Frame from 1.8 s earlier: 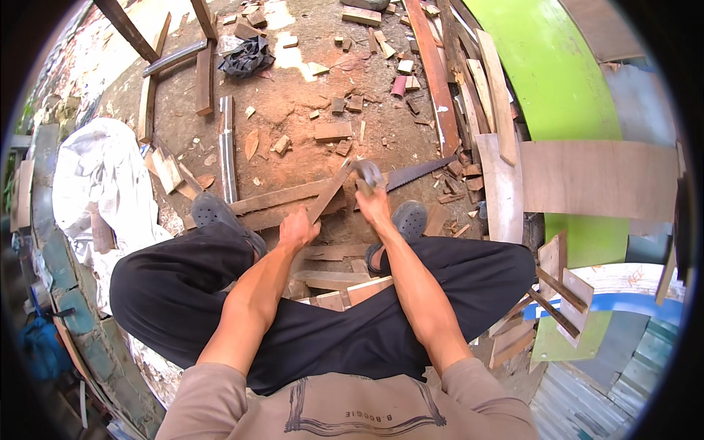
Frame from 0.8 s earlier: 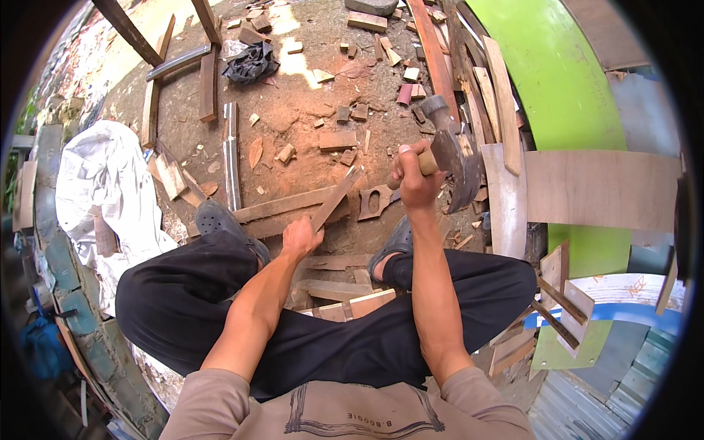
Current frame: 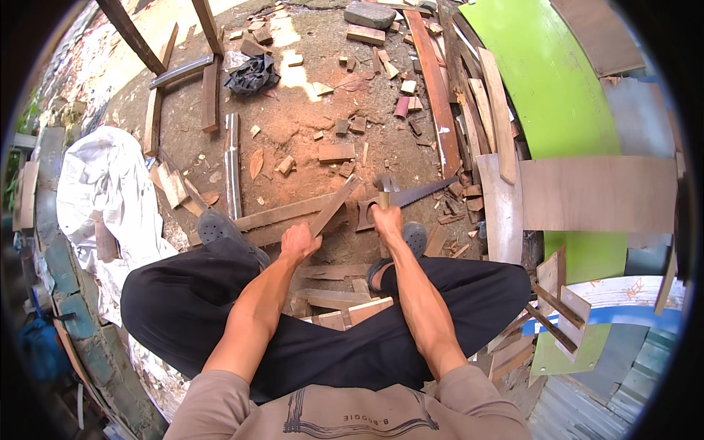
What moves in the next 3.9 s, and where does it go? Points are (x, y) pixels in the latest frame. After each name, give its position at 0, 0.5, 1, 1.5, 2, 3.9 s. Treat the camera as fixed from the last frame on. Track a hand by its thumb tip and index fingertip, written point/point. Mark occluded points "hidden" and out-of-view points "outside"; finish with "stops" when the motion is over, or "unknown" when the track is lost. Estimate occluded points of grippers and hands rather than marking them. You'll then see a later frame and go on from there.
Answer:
claw hammer with wooden handle: (384, 196) (388, 201) (384, 198) (410, 187) (429, 174) (374, 198)
right hand: (372, 208)/(375, 213) (378, 207)/(383, 214) (375, 194)/(379, 193) (384, 179)/(386, 186) (399, 163)/(399, 172) (373, 205)/(376, 213)

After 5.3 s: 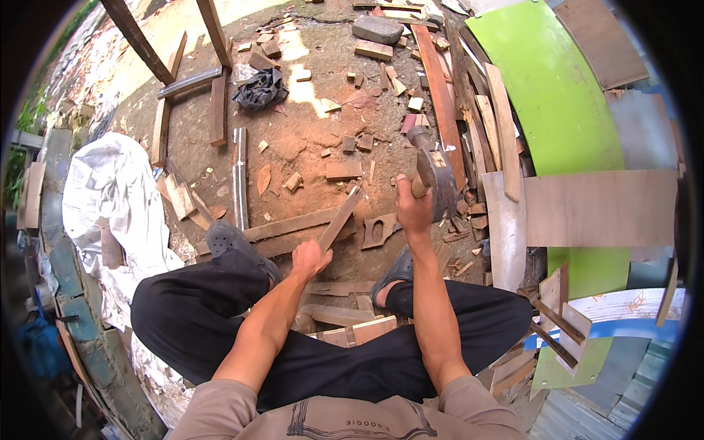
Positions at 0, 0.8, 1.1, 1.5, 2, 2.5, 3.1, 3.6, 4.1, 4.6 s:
claw hammer with wooden handle: (424, 181) (388, 221) (412, 188) (387, 210) (397, 205) (412, 214) (405, 198) (376, 194) (378, 189) (389, 186)
short notched wooden piece: (336, 223) (342, 218) (333, 221) (330, 218) (323, 236) stops
left hand: (330, 253)/(314, 251) (333, 247)/(318, 245) (327, 250)/(311, 246) (324, 247)/(307, 246) (327, 249)/(325, 251) (325, 249)/(305, 265) stops
right hand: (396, 182)/(398, 188) (377, 215)/(381, 217) (394, 186)/(394, 192) (378, 219)/(382, 224) (385, 210)/(386, 221) (378, 200)/(379, 208) (373, 192)/(374, 202) (351, 191)/(351, 196) (355, 193)/(359, 198) (357, 186)/(363, 200)

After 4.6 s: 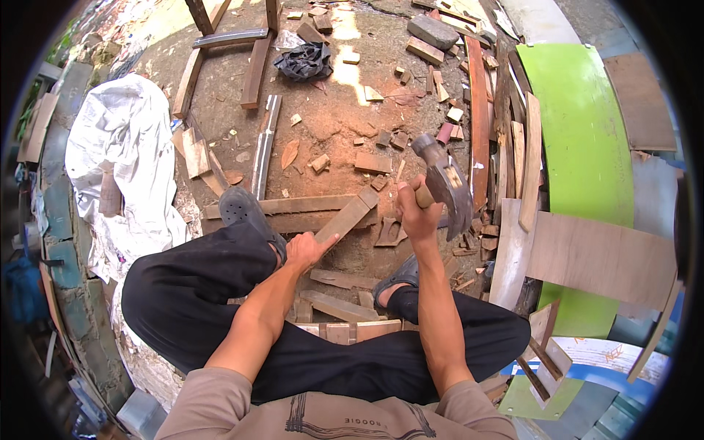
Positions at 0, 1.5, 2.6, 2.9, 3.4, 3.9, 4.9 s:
claw hammer with wooden handle: (428, 192) (388, 222) (390, 236) (381, 242) (379, 240) (409, 203) (427, 180)
short notched wooden piece: (342, 221) (342, 222) (332, 223) (331, 226) (335, 226) (347, 221) (355, 216)
left hand: (338, 238)/(310, 245) (335, 231)/(311, 242) (324, 218)/(325, 235) (318, 221)/(321, 241) (342, 236)/(325, 237) (343, 244)/(324, 234) (352, 240)/(334, 239)
right hand: (397, 185)/(399, 200) (389, 225)/(392, 224) (382, 249)/(384, 254) (375, 256)/(377, 260) (372, 253)/(375, 258) (400, 215)/(401, 218) (414, 186)/(414, 198)

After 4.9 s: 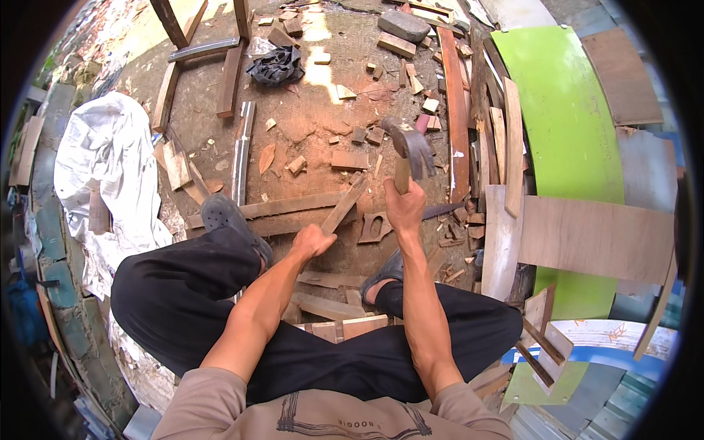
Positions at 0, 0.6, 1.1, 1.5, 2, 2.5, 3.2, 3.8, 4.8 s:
claw hammer with wooden handle: (403, 172) (449, 159) (415, 153) (401, 170) (401, 182) (394, 187) (414, 153) (399, 175) (399, 175)
short notched wooden piece: (337, 214) (339, 214) (338, 213) (338, 212) (343, 210) (344, 209) (332, 206) (331, 189) (308, 204)
hand saw with wooden handle: (429, 212) (429, 212) (429, 212) (429, 212) (429, 212) (429, 212) (429, 212) (410, 217) (419, 226)
left hand: (334, 239)/(318, 240) (334, 237)/(318, 239) (333, 237)/(317, 238) (331, 238)/(316, 236) (333, 234)/(318, 232) (336, 232)/(319, 230) (325, 236)/(312, 220) (324, 225)/(306, 209) (287, 224)/(278, 204)
right hand: (389, 179)/(390, 191) (417, 160)/(419, 176) (391, 161)/(394, 179) (390, 185)/(391, 195) (388, 196)/(393, 201) (388, 205)/(392, 214) (411, 153)/(402, 161) (359, 238)/(372, 228) (364, 241)/(381, 235)

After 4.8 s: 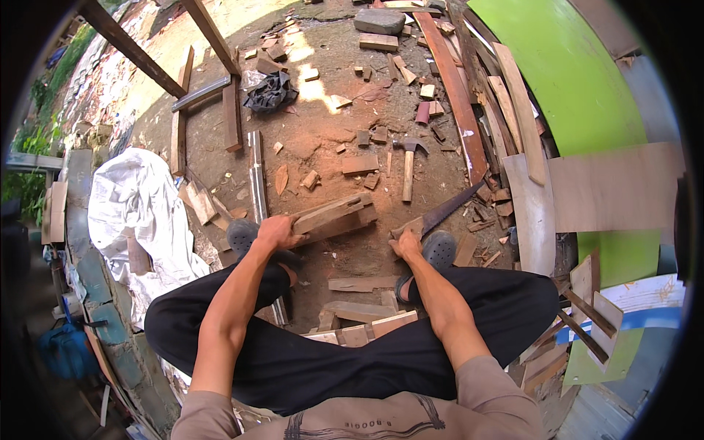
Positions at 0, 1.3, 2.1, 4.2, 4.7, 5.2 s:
short notched wooden piece: (324, 216) (339, 199) (349, 207) (359, 219) stops
hand saw with wooden handle: (438, 214) (448, 254) (449, 267) (405, 248) (404, 256) (393, 242)
left hand: (307, 239)/(296, 222) (325, 202)/(327, 199) (336, 217)/(338, 208) (360, 228)/(355, 205) stops
right hand: (389, 241)/(406, 231) (423, 291)/(425, 287) (423, 303)/(424, 300) (417, 308)/(421, 293) (409, 305)/(423, 299) (390, 290)/(394, 257)

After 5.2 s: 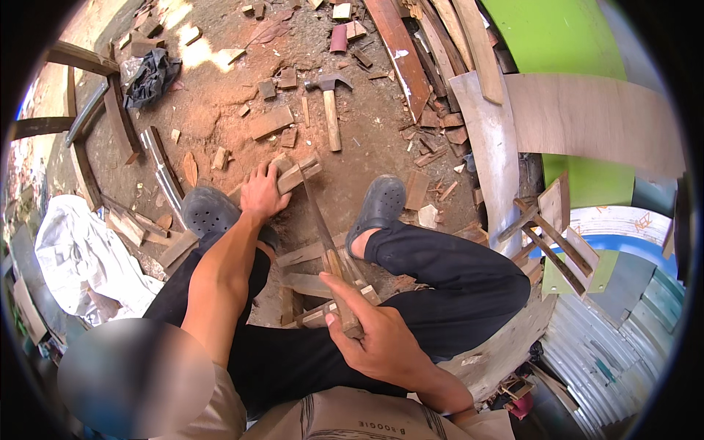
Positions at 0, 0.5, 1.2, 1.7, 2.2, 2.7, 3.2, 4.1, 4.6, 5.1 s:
hand saw with wooden handle: (324, 236) (311, 221) (299, 203) (302, 226) (299, 205) (320, 233) (303, 199) (310, 237) (299, 205) (410, 280)
right hand: (329, 323)/(325, 276) (309, 292)/(303, 238) (306, 265)/(301, 222) (310, 267)/(304, 228) (300, 266)/(294, 223) (315, 304)/(309, 257) (300, 254)/(295, 212) (326, 288)/(317, 248) (318, 255)/(311, 221) (421, 360)/(428, 327)

